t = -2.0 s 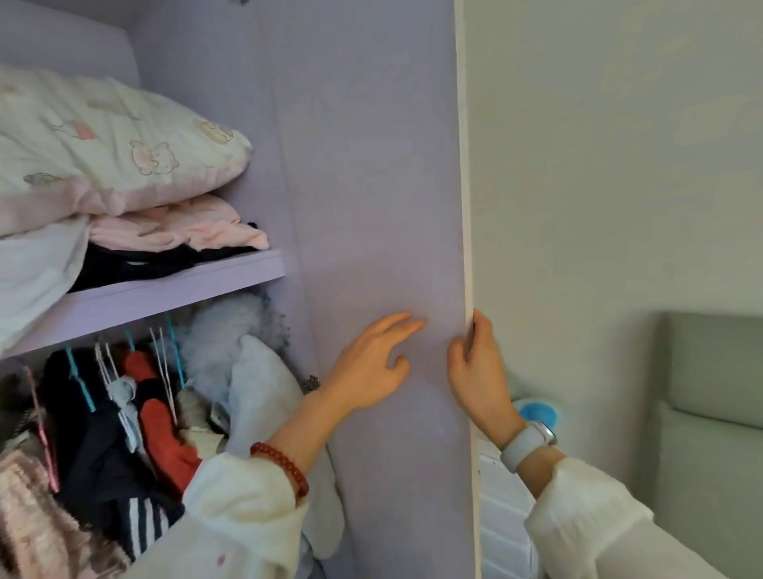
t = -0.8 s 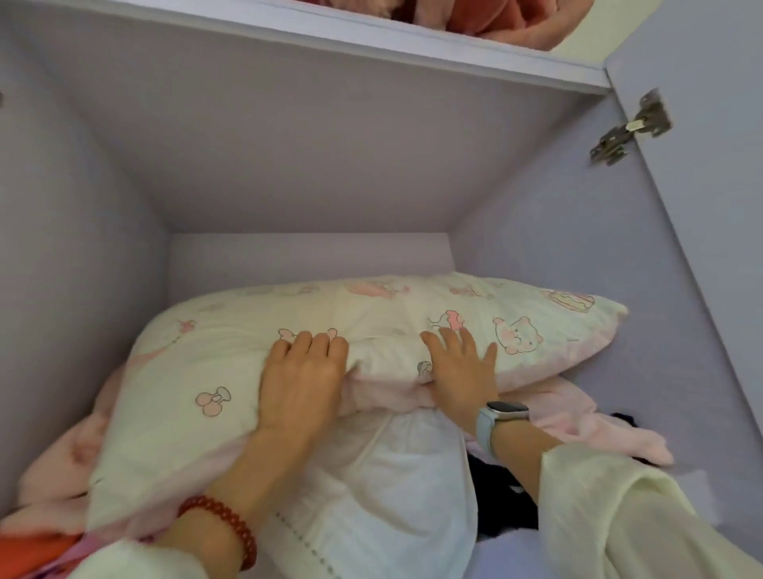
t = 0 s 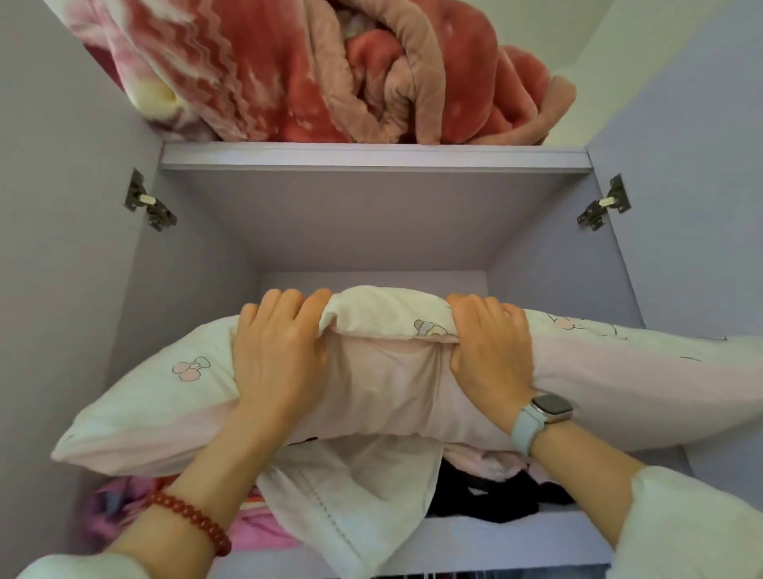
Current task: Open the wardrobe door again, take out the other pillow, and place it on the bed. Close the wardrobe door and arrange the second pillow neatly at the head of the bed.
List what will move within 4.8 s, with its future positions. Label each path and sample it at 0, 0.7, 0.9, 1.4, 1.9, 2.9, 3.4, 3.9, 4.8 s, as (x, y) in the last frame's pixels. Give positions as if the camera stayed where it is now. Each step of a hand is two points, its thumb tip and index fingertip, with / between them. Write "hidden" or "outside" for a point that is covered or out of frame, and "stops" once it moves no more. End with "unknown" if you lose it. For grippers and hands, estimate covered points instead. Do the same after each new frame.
right wardrobe door: (697, 227) (697, 227) (697, 227) (697, 227) (697, 227) (697, 227) (697, 227) (697, 227) outside
left wardrobe door: (60, 263) (60, 263) (60, 263) (60, 263) (60, 263) hidden outside outside outside
right hand: (463, 326)/(451, 309) outside unknown

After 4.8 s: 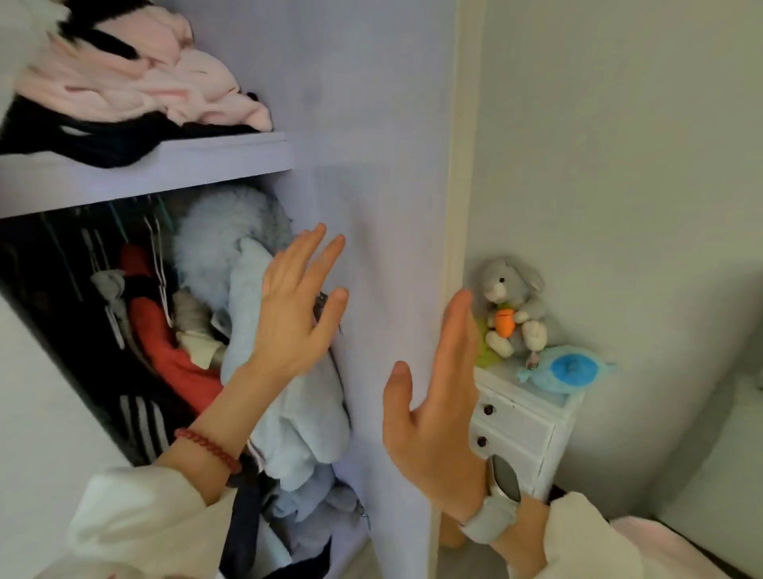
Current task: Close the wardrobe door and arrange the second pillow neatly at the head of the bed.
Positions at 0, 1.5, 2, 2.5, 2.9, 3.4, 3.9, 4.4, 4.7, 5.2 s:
right wardrobe door: (381, 275) (209, 317) outside hidden hidden hidden hidden hidden hidden hidden
left hand: (344, 282)/(338, 238) (35, 530)/(6, 522) unknown
right hand: (399, 357)/(453, 288) (123, 481)/(89, 451) outside unknown

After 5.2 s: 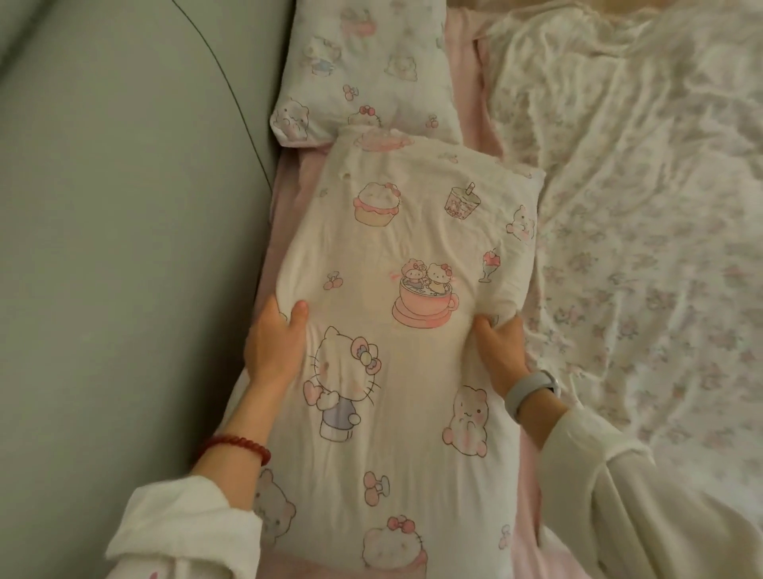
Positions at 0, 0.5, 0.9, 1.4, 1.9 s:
cartoon-print pillow: (393, 340) (384, 376) (395, 359) (409, 366) (413, 367)
left hand: (301, 299)/(292, 301) (288, 375)/(247, 365) (284, 359)/(286, 348) (316, 385)/(281, 380) (326, 395)/(291, 361)
right hand: (478, 316)/(490, 311) (457, 367)/(486, 346) (489, 344)/(501, 343) (497, 372)/(515, 354) (517, 378)/(536, 350)

